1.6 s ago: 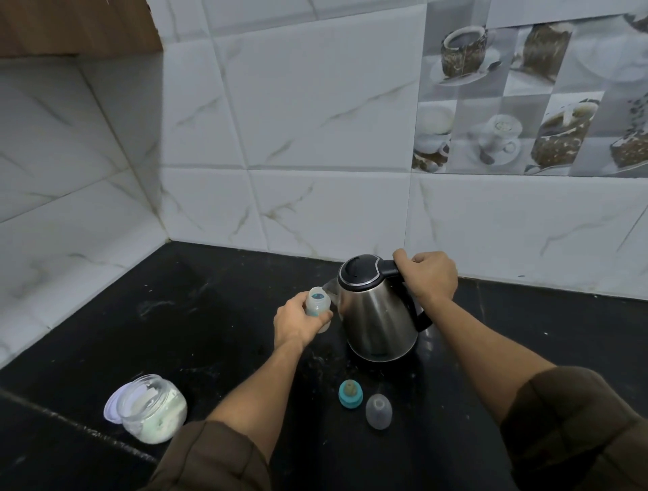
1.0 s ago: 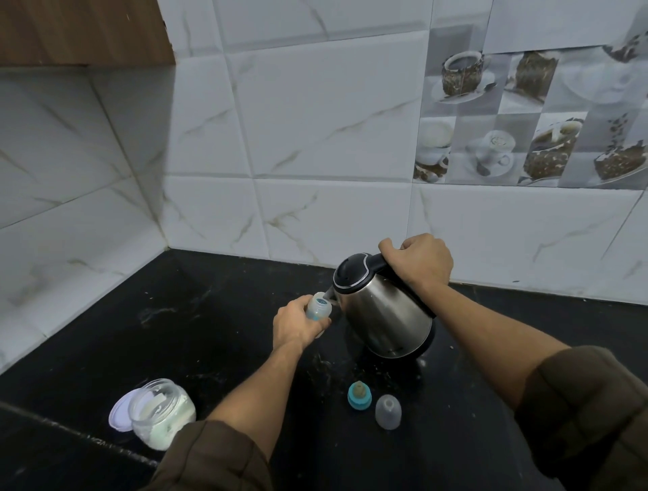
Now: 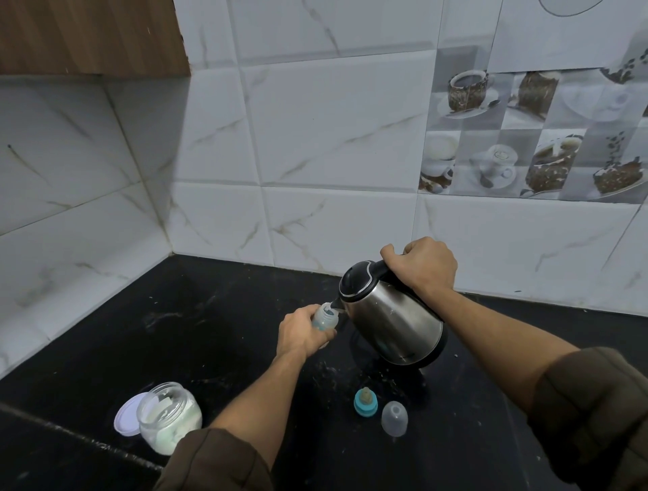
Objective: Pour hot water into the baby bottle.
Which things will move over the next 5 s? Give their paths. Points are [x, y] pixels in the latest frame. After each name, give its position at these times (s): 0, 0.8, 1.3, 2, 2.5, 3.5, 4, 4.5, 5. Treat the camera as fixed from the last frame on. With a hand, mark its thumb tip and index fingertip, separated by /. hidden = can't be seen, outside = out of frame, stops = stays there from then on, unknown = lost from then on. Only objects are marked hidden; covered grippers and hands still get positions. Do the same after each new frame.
right hand: [391, 250]/[411, 268] [392, 251]/[412, 271] [394, 249]/[415, 269] [396, 249]/[416, 267] [398, 247]/[417, 268] [398, 246]/[417, 268] [400, 247]/[419, 268] [401, 245]/[420, 267] [403, 243]/[422, 264]

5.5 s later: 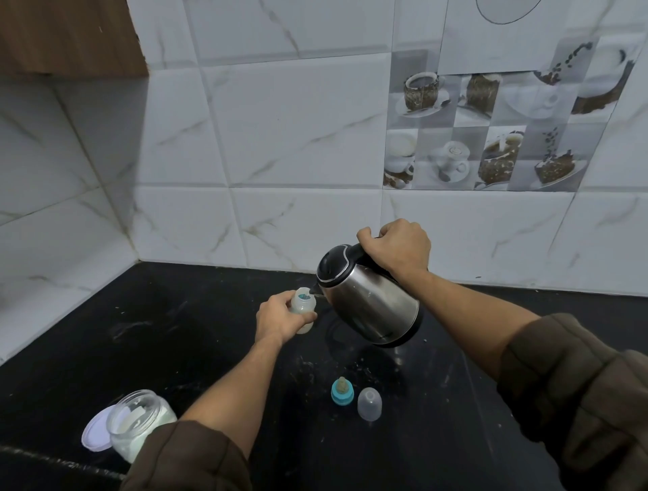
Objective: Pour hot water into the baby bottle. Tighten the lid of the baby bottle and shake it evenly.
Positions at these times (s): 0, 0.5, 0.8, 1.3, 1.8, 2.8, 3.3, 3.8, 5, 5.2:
steel electric kettle: [369, 297] [367, 297] [367, 296] [368, 296] [370, 296] [366, 304] [372, 315] [374, 318] [375, 311] [375, 311]
clear baby bottle: [303, 309] [301, 310] [301, 309] [301, 309] [303, 310] [311, 306] [316, 316] [312, 318] [268, 344] [262, 365]
left hand: [315, 316]/[300, 295] [314, 315]/[299, 295] [314, 314]/[301, 294] [314, 314]/[300, 294] [316, 314]/[301, 294] [323, 312]/[313, 299] [328, 319]/[316, 305] [323, 323]/[309, 308] [279, 350]/[266, 334] [274, 370]/[262, 357]
right hand: [369, 232]/[387, 252] [367, 232]/[385, 252] [367, 230]/[385, 249] [366, 230]/[385, 250] [369, 231]/[388, 250] [394, 249]/[408, 266] [401, 267]/[415, 283] [413, 272]/[424, 286] [329, 367]/[326, 355] [341, 391]/[334, 369]

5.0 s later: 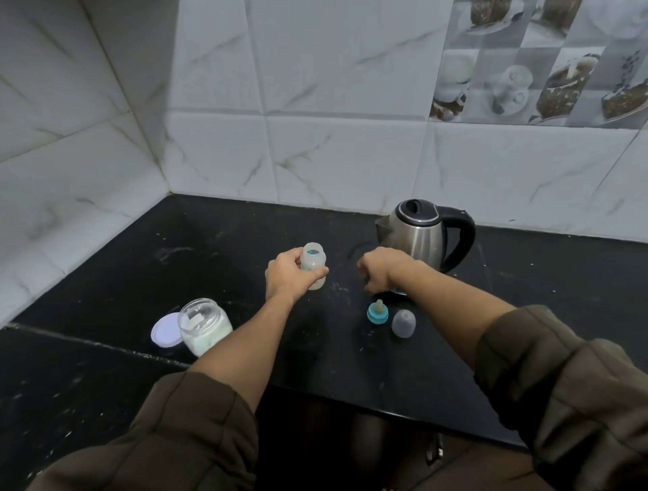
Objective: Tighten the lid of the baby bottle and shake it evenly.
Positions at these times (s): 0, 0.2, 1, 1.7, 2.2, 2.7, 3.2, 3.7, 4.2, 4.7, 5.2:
clear baby bottle: [314, 266] [308, 285] [300, 301] stops
teal nipple ring lid: [378, 313] [376, 314] [340, 282] [295, 282] stops
left hand: [325, 272]/[311, 258] [320, 289]/[307, 279] [313, 307]/[299, 293] [309, 307]/[294, 296] stops
right hand: [371, 289]/[366, 280] [380, 311]/[372, 294] [338, 286]/[333, 274] [298, 288]/[289, 273] [290, 295]/[296, 279] [283, 295]/[294, 273] [295, 290]/[294, 274] [284, 290]/[305, 277] [293, 293]/[294, 277] [297, 296]/[289, 278] [298, 295]/[294, 279]

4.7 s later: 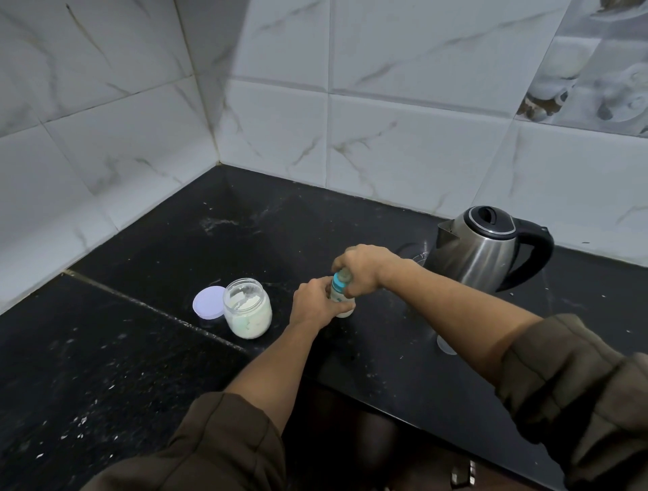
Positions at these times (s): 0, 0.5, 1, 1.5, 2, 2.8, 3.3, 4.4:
teal nipple ring lid: [341, 279] [341, 280] [340, 281] [347, 282] [353, 284] [351, 284] [353, 285] [351, 291]
clear plastic bottle cap: [447, 344] [447, 344] [447, 344] [447, 344] [447, 344] [444, 342] [355, 261] [353, 281]
left hand: [354, 305]/[341, 291] [354, 305]/[339, 291] [353, 305]/[340, 290] [351, 304]/[338, 292] [362, 307]/[346, 290] [365, 311]/[347, 293] [364, 312]/[345, 283] [360, 309]/[349, 294]
right hand: [345, 291]/[337, 271] [345, 290]/[342, 272] [342, 290]/[340, 268] [340, 281]/[349, 277] [400, 280]/[403, 277] [449, 330]/[444, 320] [352, 262]/[350, 241] [351, 291]/[344, 267]

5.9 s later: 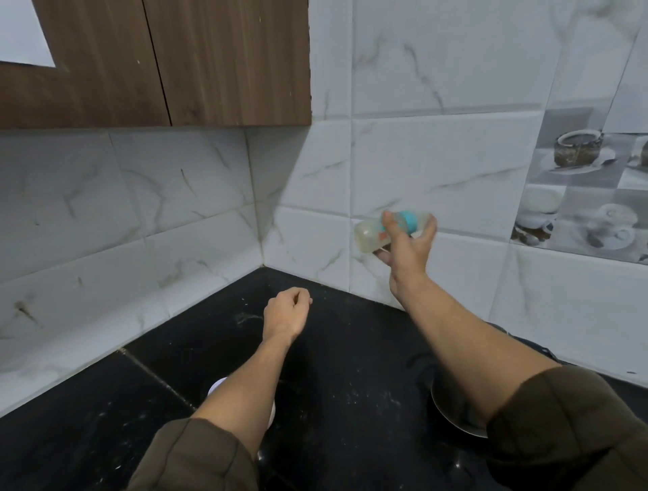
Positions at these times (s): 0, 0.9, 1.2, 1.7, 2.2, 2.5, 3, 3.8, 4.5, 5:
clear baby bottle: [378, 233] [347, 202] [336, 212] [347, 207] [352, 207] [323, 273] [321, 296] [322, 322] [336, 259] [321, 282]
teal nipple ring lid: [406, 222] [377, 185] [361, 186] [373, 183] [380, 190] [325, 234] [326, 260] [321, 288] [365, 244] [333, 249]
clear plastic bottle cap: [421, 220] [386, 183] [368, 178] [383, 176] [391, 187] [325, 219] [326, 248] [319, 281] [377, 241] [336, 234]
left hand: [303, 292]/[313, 302] [294, 292]/[297, 289] [302, 285]/[305, 281] [300, 280]/[302, 276] [301, 281]/[302, 275] [301, 289]/[303, 289] [295, 307]/[296, 301] [286, 321]/[288, 312] stops
right hand: [370, 221]/[408, 210] [355, 179]/[373, 179] [351, 183]/[369, 178] [354, 181]/[374, 174] [359, 188]/[380, 187] [317, 249]/[328, 213] [321, 265]/[337, 244] [316, 295]/[317, 293] [338, 243]/[370, 233] [315, 271]/[337, 229]

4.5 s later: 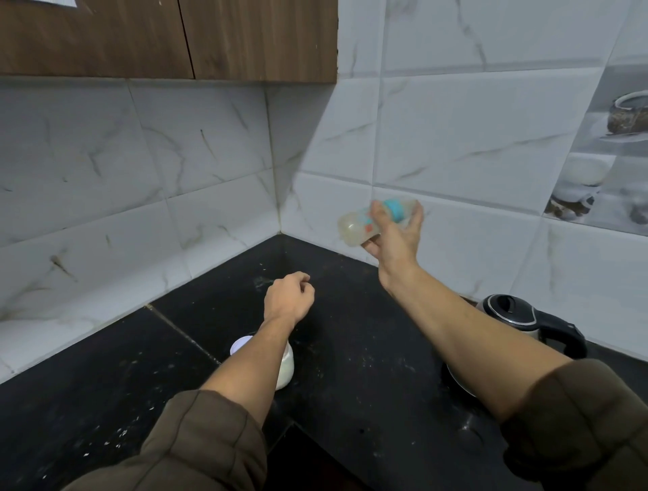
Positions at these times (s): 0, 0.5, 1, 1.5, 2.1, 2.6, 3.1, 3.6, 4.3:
clear baby bottle: [361, 225] [346, 247] [342, 269] [349, 269] [363, 262] [347, 297] [342, 290] [353, 260] [339, 284]
teal nipple ring lid: [393, 211] [360, 214] [343, 234] [356, 237] [386, 243] [348, 263] [346, 258] [367, 232] [340, 247]
clear plastic bottle cap: [408, 208] [366, 198] [343, 217] [359, 222] [394, 235] [349, 250] [347, 244] [374, 220] [341, 235]
right hand: [366, 208]/[398, 199] [341, 236]/[365, 194] [332, 256]/[343, 205] [347, 244]/[372, 206] [358, 249]/[380, 236] [338, 276]/[351, 247] [340, 263]/[356, 233] [351, 241]/[374, 216] [336, 256]/[346, 230]

